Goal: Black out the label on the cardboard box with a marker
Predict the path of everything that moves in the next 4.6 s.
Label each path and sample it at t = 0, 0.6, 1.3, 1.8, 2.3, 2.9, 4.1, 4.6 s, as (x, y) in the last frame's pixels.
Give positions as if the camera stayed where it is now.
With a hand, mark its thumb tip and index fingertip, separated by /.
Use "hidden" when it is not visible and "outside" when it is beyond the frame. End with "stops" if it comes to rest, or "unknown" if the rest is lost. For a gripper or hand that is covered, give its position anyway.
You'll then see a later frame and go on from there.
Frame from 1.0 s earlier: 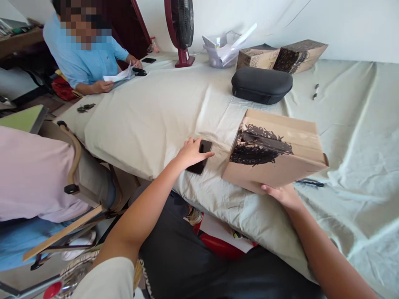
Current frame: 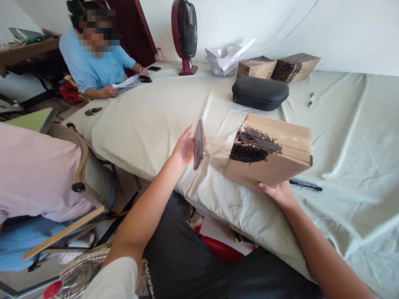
smartphone: (199, 145) (210, 144) (225, 171) (231, 171) (191, 142) (199, 141) hidden hidden
left hand: (195, 123)/(202, 135) (203, 144)/(214, 128) (226, 185)/(248, 147) (231, 178)/(249, 166) (194, 129)/(193, 137) (195, 136)/(196, 138) unknown
right hand: (257, 182)/(263, 159) (257, 182)/(263, 160) (256, 183)/(261, 165) (256, 184)/(259, 167) (256, 184)/(263, 159) (255, 185)/(265, 159) unknown

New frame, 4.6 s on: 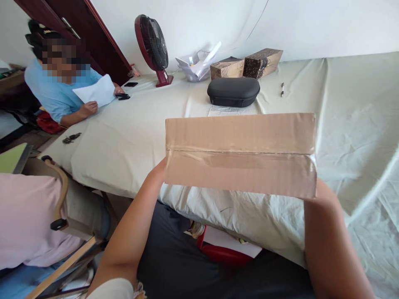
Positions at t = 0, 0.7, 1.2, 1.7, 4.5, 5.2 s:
cardboard box with black scribbles: hidden (236, 165) (236, 152) (235, 155) (244, 158) (227, 157)

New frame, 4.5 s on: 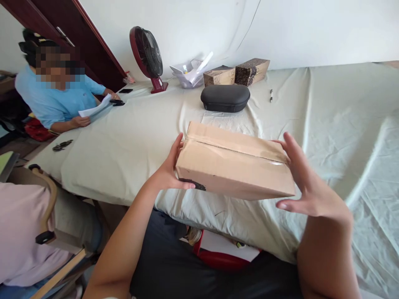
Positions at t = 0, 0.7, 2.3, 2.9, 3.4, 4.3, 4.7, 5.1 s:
cardboard box with black scribbles: (234, 161) (217, 161) (227, 161) (219, 171) (220, 171) (220, 173) (218, 171) (217, 170)
black marker: hidden (282, 178) (282, 178) (263, 178) (255, 167) (270, 169) (306, 186) (235, 202)
left hand: (196, 189)/(188, 138) (188, 184)/(181, 138) (206, 188)/(187, 134) (204, 168)/(192, 137) (205, 168)/(193, 137) (205, 167)/(192, 136) (207, 168)/(187, 137) (209, 174)/(186, 139)
right hand: (270, 201)/(285, 134) (238, 189)/(253, 141) (233, 197)/(225, 163) (264, 182)/(260, 180) (251, 168)/(246, 164) (272, 162)/(267, 157) (272, 163)/(252, 155) (215, 174)/(216, 179)

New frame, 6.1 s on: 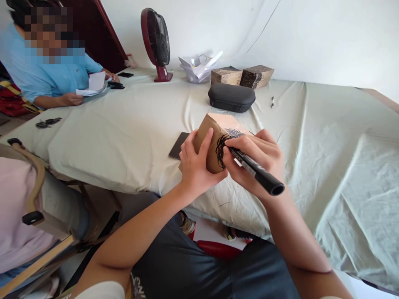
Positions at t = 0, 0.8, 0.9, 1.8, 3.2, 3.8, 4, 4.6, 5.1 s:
cardboard box with black scribbles: (218, 141) (221, 143) (222, 143) (230, 152) (225, 147) stops
black marker: (254, 169) (288, 131) (288, 129) (287, 167) (281, 175) (261, 172) (257, 170) (274, 173) (275, 171)
left hand: (225, 165)/(212, 130) (223, 169)/(213, 130) (222, 168)/(211, 128) (226, 170)/(206, 128) (216, 163)/(193, 125) (214, 161)/(193, 125) stops
right hand: (227, 147)/(228, 155) (248, 132)/(250, 138) (251, 133)/(254, 138) (264, 157)/(266, 157) (287, 191)/(277, 167) (261, 175)/(258, 174) (251, 171)/(251, 166) (253, 164)/(253, 164) (250, 166)/(251, 162)

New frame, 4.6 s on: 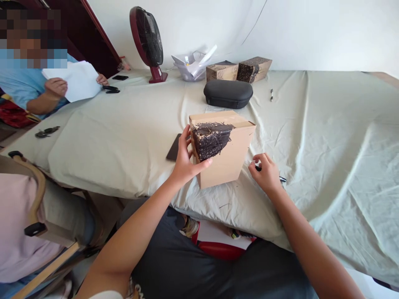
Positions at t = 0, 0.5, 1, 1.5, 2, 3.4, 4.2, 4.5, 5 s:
cardboard box with black scribbles: (221, 148) (220, 149) (220, 149) (234, 146) (231, 146) (232, 145) (224, 146) (223, 145) (226, 150)
smartphone: (174, 149) (174, 149) (174, 149) (182, 147) (181, 144) (197, 160) (183, 155) (181, 154) hidden
left hand: (212, 162)/(189, 126) (210, 162)/(187, 126) (208, 160)/(187, 125) (199, 141)/(192, 133) (190, 146)/(173, 139) (180, 148)/(206, 140) unknown
right hand: (252, 163)/(252, 163) (250, 165)/(251, 161) (244, 165)/(244, 161) (232, 170)/(239, 145) (229, 174)/(250, 140) (227, 173)/(250, 140) (228, 175)/(250, 141) (230, 174)/(253, 141) (249, 192)/(274, 129)

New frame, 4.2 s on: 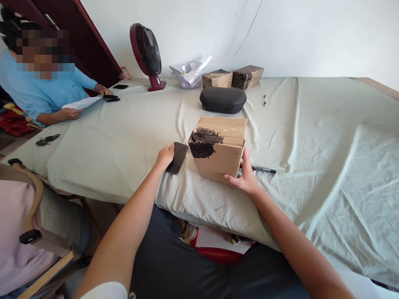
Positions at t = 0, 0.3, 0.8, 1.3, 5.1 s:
cardboard box with black scribbles: (218, 149) (217, 148) (217, 152) (231, 154) (225, 160)
right hand: (223, 177)/(243, 144) (225, 176)/(245, 144) (241, 192)/(261, 132) (249, 187)/(284, 129) (243, 188)/(239, 146)

